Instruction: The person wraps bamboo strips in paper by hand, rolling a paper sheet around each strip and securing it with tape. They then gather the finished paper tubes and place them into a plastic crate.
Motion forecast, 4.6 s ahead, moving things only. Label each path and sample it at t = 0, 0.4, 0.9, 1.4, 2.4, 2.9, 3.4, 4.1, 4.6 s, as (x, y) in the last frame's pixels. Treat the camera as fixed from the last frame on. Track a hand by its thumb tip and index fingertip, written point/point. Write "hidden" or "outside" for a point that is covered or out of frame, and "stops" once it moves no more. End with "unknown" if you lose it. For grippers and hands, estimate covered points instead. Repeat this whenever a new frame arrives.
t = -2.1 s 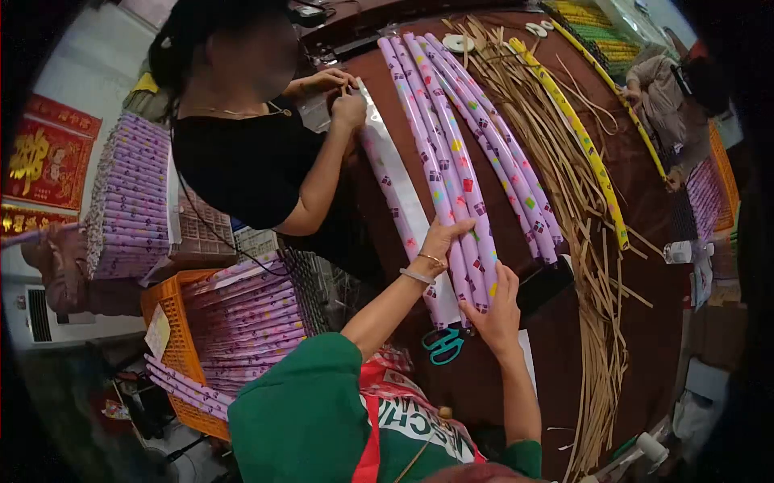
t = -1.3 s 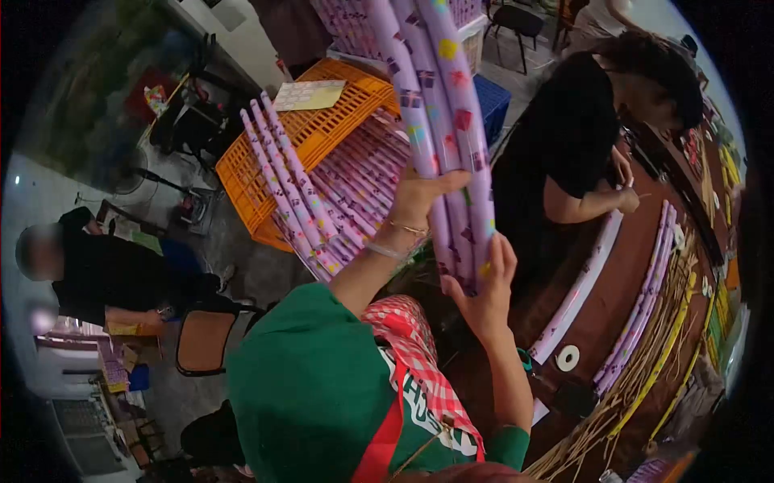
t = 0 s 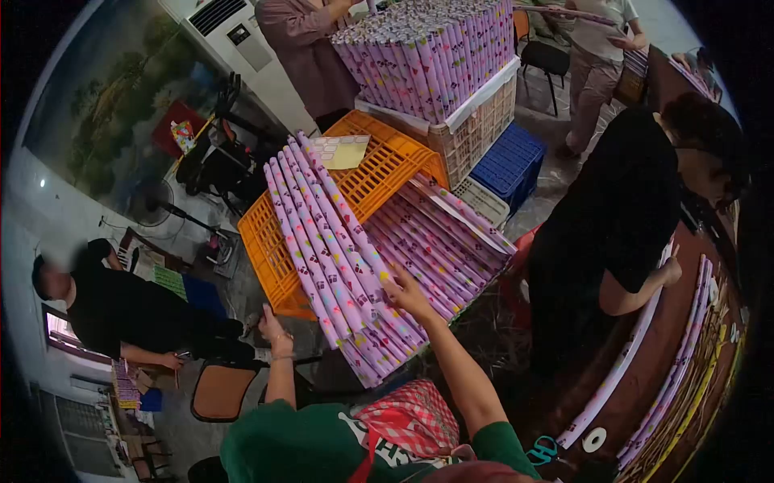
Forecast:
bundle of three purple patterned paper tubes: (341, 229) (336, 236) (345, 233) (343, 230) (350, 216) stops
pair of purple patterned paper tubes: (680, 360) (680, 360) (680, 360) (680, 360) (680, 360) (675, 376) (658, 381) (658, 360) (664, 359)
left hand: (271, 303)/(268, 312) (320, 310)/(336, 304) (331, 308)/(347, 297) (326, 297)/(341, 289) (554, 380)/(551, 381) (646, 412)/(644, 410) (673, 383)/(669, 393) (668, 375)/(660, 373) (666, 385)/(663, 383)
right hand: (383, 284)/(394, 264) (384, 288)/(385, 278) (392, 289)/(402, 278) (470, 343)/(478, 326) outside (623, 457)/(631, 460) (621, 453)/(629, 455) (630, 444)/(639, 443) (626, 435)/(642, 436)

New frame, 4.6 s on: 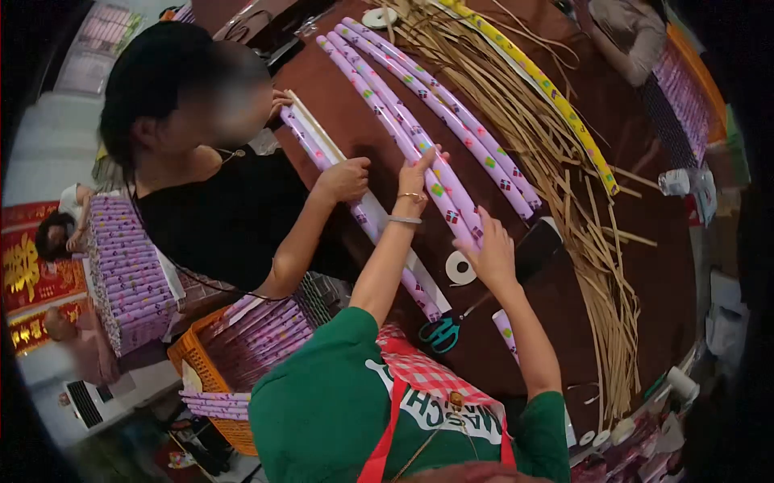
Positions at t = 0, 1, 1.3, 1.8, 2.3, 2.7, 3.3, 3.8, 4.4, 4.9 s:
pair of purple patterned paper tubes: (409, 135) (423, 117) (374, 81) (407, 142) (362, 163) (180, 358) (216, 364) (548, 252) (458, 79) (473, 99)
left hand: (431, 150)/(435, 147) (468, 362)/(450, 296) (447, 389)/(428, 328) (475, 334)/(453, 290) (413, 436)/(392, 374) (183, 436)/(175, 416) (238, 426)/(231, 405) (553, 378)/(546, 339) (495, 105)/(491, 111) (471, 219)/(471, 208)
right hand: (458, 244)/(484, 208) (458, 369)/(498, 357) (446, 377)/(485, 365) (462, 383)/(499, 375) (435, 400)/(476, 397) (336, 439)/(314, 432) (346, 440)/(324, 436) (515, 390)/(562, 394) (524, 192)/(540, 150) (551, 181)/(557, 163)

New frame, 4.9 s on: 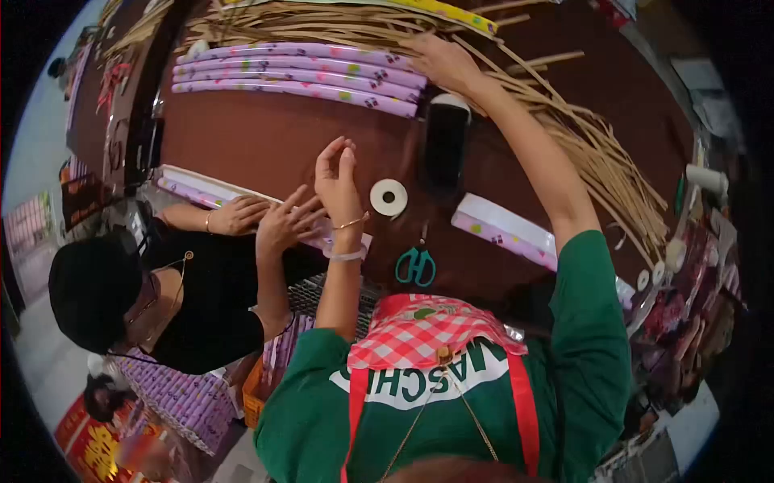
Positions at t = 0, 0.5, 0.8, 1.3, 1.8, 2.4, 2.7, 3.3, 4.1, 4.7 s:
left hand: (346, 151)/(342, 141) (472, 264)/(478, 254) (519, 288)/(526, 279) (542, 262)/(541, 250) (530, 257)/(540, 241) (529, 261)/(544, 243) (528, 260)/(542, 245) (523, 254)/(540, 243) unknown
right hand: (409, 60)/(403, 41) (601, 334)/(603, 326) (589, 332)/(592, 326) (559, 250)/(561, 247) (557, 241)/(559, 242) (557, 242)/(559, 242) (556, 243)/(559, 243) (558, 236)/(558, 237) (614, 283)/(615, 283) (576, 254)/(579, 254)

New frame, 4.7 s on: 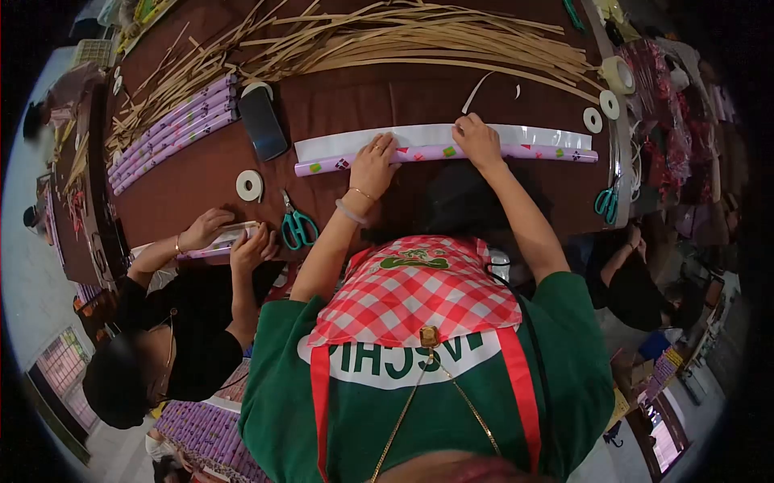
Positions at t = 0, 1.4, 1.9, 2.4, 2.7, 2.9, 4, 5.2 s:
right hand: (455, 129)/(461, 127) (457, 127)/(461, 126) (455, 124)/(458, 123) (456, 126)/(459, 124) (455, 127)/(459, 124) (454, 127)/(458, 124) (582, 137)/(578, 141) (491, 128)/(494, 127)

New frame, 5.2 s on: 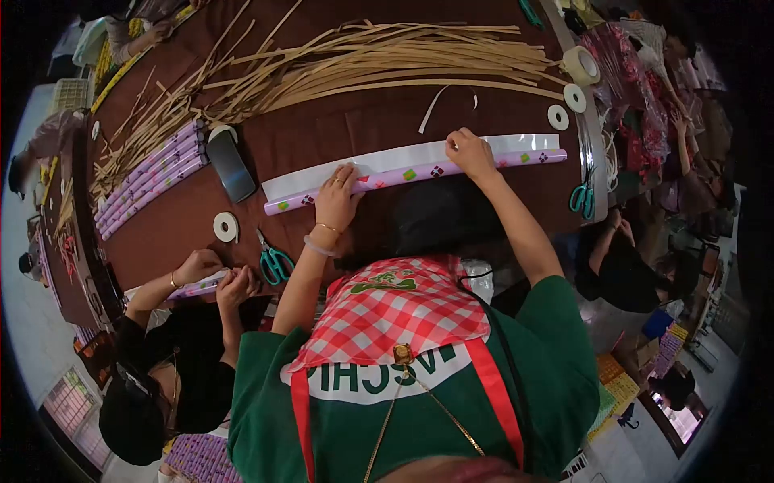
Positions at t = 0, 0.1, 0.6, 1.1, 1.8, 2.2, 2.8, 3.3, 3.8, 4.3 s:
white tape backing strip: hidden hidden hidden hidden hidden (549, 173) (552, 174) (527, 161) (501, 150) (476, 141)
right hand: (450, 143)/(454, 142) (450, 144)/(453, 143) (449, 144)/(453, 144) (449, 147)/(453, 146) (529, 140)/(523, 142) (559, 163)/(556, 164) (562, 153)/(549, 155) (473, 145)/(478, 143) stops

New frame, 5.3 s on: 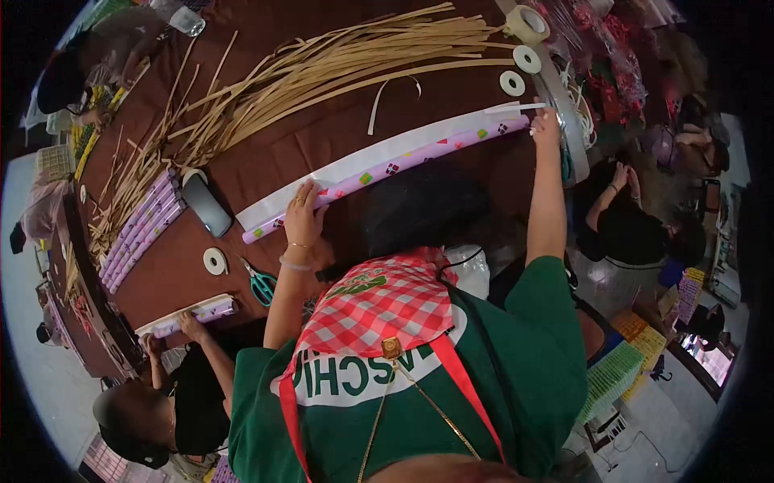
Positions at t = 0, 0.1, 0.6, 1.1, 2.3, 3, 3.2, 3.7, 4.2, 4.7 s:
curled white tape backing strip: (377, 97) (377, 97) (377, 97) (377, 97) (377, 97) (576, 83) hidden hidden hidden hidden
white tape backing strip: (527, 107) (541, 112) (625, 128) (585, 106) hidden hidden hidden hidden hidden hidden
right hand: (544, 106)/(541, 109) (567, 113)/(566, 118) (642, 129)/(635, 127) (596, 109)/(601, 107) (477, 146)/(477, 132) (572, 92)/(573, 91) (593, 124)/(596, 125) (461, 149)/(456, 133) (460, 148)/(455, 134) (468, 147)/(458, 133)

